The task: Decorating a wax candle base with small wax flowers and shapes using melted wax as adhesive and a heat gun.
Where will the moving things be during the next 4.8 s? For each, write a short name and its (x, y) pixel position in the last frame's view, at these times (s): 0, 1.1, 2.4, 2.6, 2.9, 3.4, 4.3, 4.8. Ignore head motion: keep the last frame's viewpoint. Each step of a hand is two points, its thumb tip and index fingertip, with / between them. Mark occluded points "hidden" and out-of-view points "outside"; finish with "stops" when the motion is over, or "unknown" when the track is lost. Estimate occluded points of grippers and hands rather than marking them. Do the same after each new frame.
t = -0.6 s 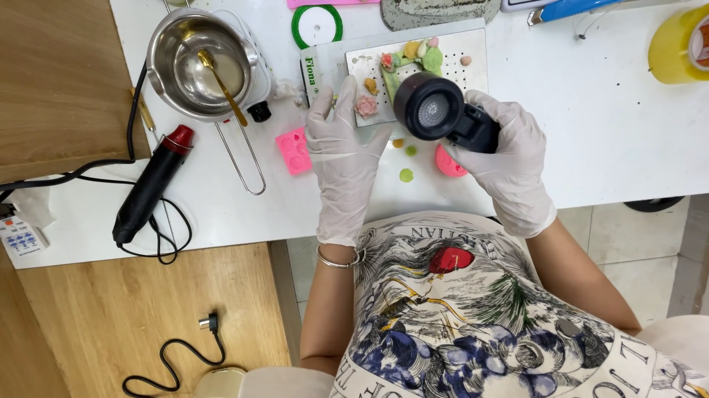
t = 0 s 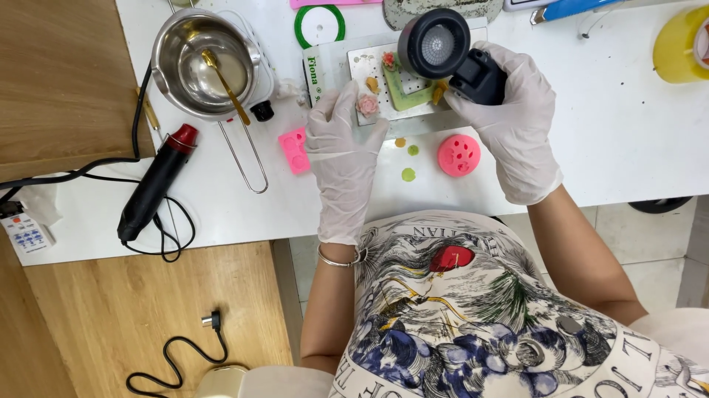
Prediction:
black handheld mini fan: (449, 55) (466, 43) (539, 60) (475, 46) (441, 43) (546, 83) (543, 104) (553, 100)
larger round green wax piece: (408, 174) (408, 174) (408, 174) (408, 174) (408, 174) (398, 165) (387, 158) (384, 118)
left hand: (384, 126)/(348, 84) (380, 125)/(350, 86) (356, 158)/(341, 137) (366, 160)/(355, 138) (396, 180)/(383, 162) (411, 168)/(386, 152) (376, 163)/(378, 152) (378, 128)/(366, 115)
right hand: (447, 94)/(481, 54) (457, 85)/(490, 42) (526, 99)/(562, 60) (496, 85)/(515, 20) (460, 81)/(471, 8) (533, 121)/(563, 89) (524, 132)/(535, 121) (534, 134)/(551, 116)

